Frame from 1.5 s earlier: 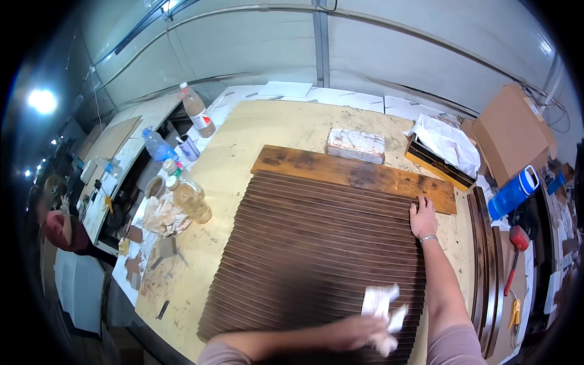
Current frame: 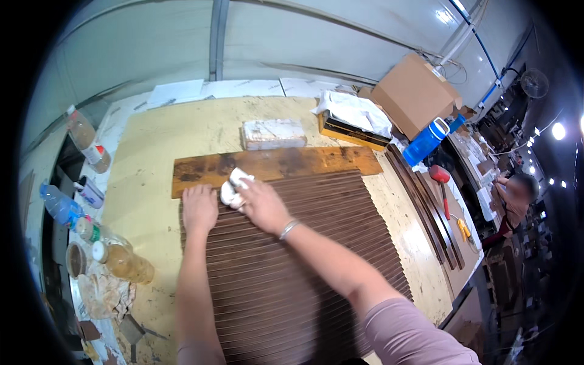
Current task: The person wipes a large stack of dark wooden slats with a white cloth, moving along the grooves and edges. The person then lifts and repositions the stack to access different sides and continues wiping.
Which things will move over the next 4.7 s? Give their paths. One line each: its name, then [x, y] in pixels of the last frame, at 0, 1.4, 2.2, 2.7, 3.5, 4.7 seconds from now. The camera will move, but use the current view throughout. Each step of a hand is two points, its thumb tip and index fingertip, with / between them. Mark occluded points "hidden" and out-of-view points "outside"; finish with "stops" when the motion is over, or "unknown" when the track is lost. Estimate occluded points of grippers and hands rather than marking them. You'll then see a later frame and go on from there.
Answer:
stained white cloth: [235, 189] [294, 180] [294, 194] [267, 191] [177, 208] [338, 296]
left hand: [213, 193]/[209, 188] [204, 192]/[199, 190] [216, 194]/[198, 180] [279, 215]/[278, 200] [191, 214]/[189, 204] [209, 333]/[202, 324]
right hand: [247, 202]/[240, 186] [313, 198]/[296, 190] [314, 188]/[320, 167] [318, 188]/[324, 168] [317, 187]/[322, 167] [317, 286]/[300, 256]

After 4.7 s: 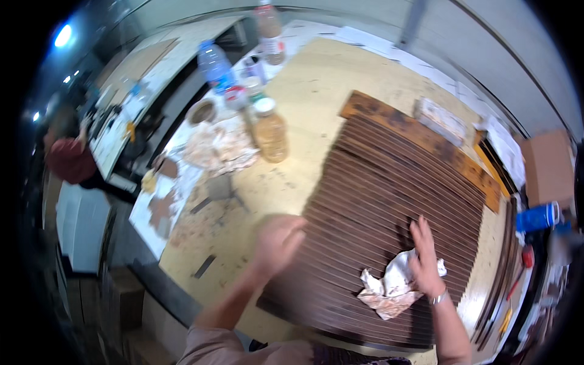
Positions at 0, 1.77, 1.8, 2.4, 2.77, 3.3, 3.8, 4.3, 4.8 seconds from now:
small gray sanding sponge: hidden [412, 176] [396, 163] [406, 167] [423, 160] [448, 181] [440, 171] [412, 164] [413, 153]
left hand: [299, 233]/[301, 222] [370, 168]/[386, 165] [359, 160]/[373, 156] [368, 171]/[378, 160] [397, 169]/[403, 158] [427, 187]/[431, 175] [412, 171]/[423, 168] [376, 159]/[392, 158] [379, 150]/[393, 149]
right hand: [405, 258]/[412, 225] [440, 210]/[458, 197] stops

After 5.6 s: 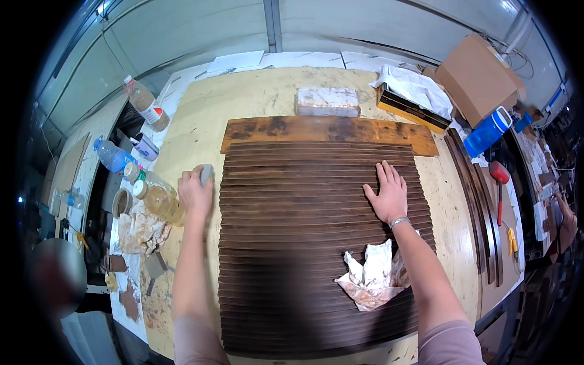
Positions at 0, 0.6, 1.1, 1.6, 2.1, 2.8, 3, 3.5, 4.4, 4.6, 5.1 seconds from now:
small gray sanding sponge: [206, 173] [253, 188] [241, 179] [245, 178] [253, 185] [240, 199] [224, 201] [209, 204] [221, 224] [218, 230] [232, 233]
left hand: [209, 179]/[201, 168] [247, 197]/[249, 183] [233, 185]/[248, 175] [238, 186]/[251, 174] [244, 193]/[258, 182] [236, 209]/[239, 194] [216, 210]/[224, 196] [200, 213]/[209, 200] [212, 231]/[220, 222] [210, 238]/[217, 231] [223, 240]/[232, 233]

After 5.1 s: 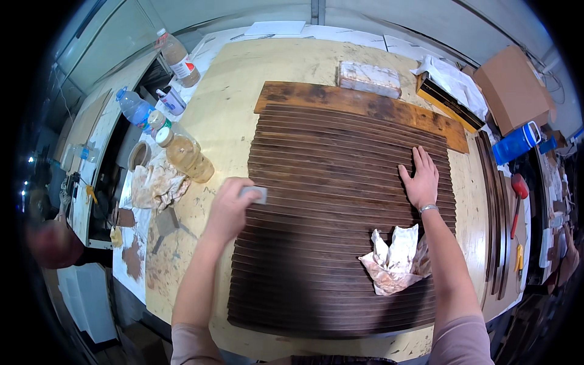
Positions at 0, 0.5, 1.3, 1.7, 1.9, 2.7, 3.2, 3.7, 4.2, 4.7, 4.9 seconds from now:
stained white cloth: [395, 261] [395, 261] [395, 261] [395, 274] [365, 283] [307, 149] [330, 151] [312, 148] [421, 166] [398, 157] [398, 159]
small gray sanding sponge: [257, 194] [217, 199] [141, 241] [139, 265] stops
left hand: [245, 201]/[256, 195] [213, 208]/[218, 199] [145, 263]/[141, 262] [319, 286]/[315, 254] [364, 279]/[366, 246] [310, 179]/[308, 160] [334, 174]/[337, 164] [317, 177]/[323, 168] [431, 192]/[437, 176] [408, 180]/[409, 176] [402, 183]/[405, 177]
right hand: [401, 167]/[416, 148] [401, 167]/[416, 148] [412, 180]/[418, 164] [377, 268]/[377, 266] [382, 249]/[386, 234] [424, 189]/[441, 172] unknown

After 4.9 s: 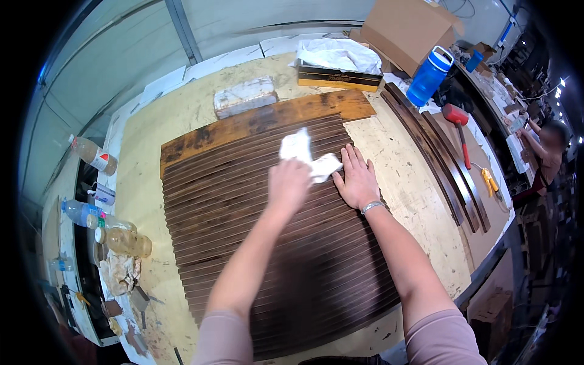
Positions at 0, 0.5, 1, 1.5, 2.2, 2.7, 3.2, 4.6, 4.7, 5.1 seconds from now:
stained white cloth: [305, 156] [176, 264] [285, 275] [279, 286] [267, 289] stops
small gray sanding sponge: [141, 342] [141, 342] [141, 342] [144, 333] [267, 198] [252, 195] [327, 170] [293, 185] [292, 183] [160, 236]
left hand: [307, 181]/[308, 173] [184, 277]/[176, 265] [155, 330]/[151, 325] [151, 340]/[139, 338] [264, 205]/[271, 191] [242, 202]/[255, 188] [321, 179]/[331, 168] [296, 197]/[293, 182] [294, 192]/[293, 179] [163, 238]/[156, 231]
right hand: [334, 174]/[345, 149] [333, 173]/[345, 147] [307, 183]/[307, 161] [282, 305]/[273, 298] [349, 178]/[364, 156] [349, 177]/[364, 156] [352, 176]/[362, 158] [357, 173]/[365, 154] stops

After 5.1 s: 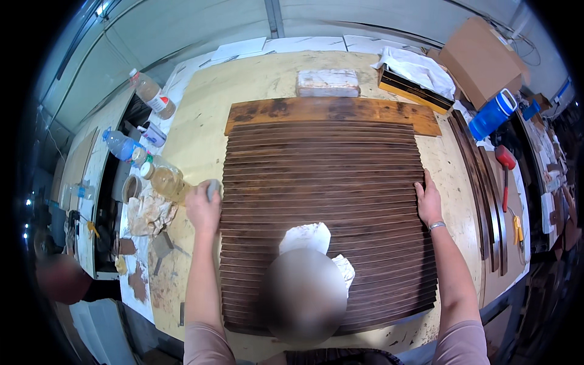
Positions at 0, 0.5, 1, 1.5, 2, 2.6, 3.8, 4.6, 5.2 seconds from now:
stained white cloth: [312, 255] [312, 255] [312, 255] [333, 269] [342, 198] [373, 219] [313, 248] [202, 245] [242, 269]
small gray sanding sponge: [214, 188] [219, 218] [150, 277] [151, 283] stops
left hand: [215, 191]/[209, 182] [222, 223]/[216, 213] [155, 278]/[148, 276] [328, 292]/[330, 278] [344, 225]/[342, 200] [375, 243]/[381, 224] [302, 266]/[313, 255] [203, 264]/[201, 251] [254, 281]/[262, 274]
right hand: [417, 184]/[427, 170] [420, 182]/[429, 169] [396, 211]/[399, 192] [392, 208]/[403, 183] unknown

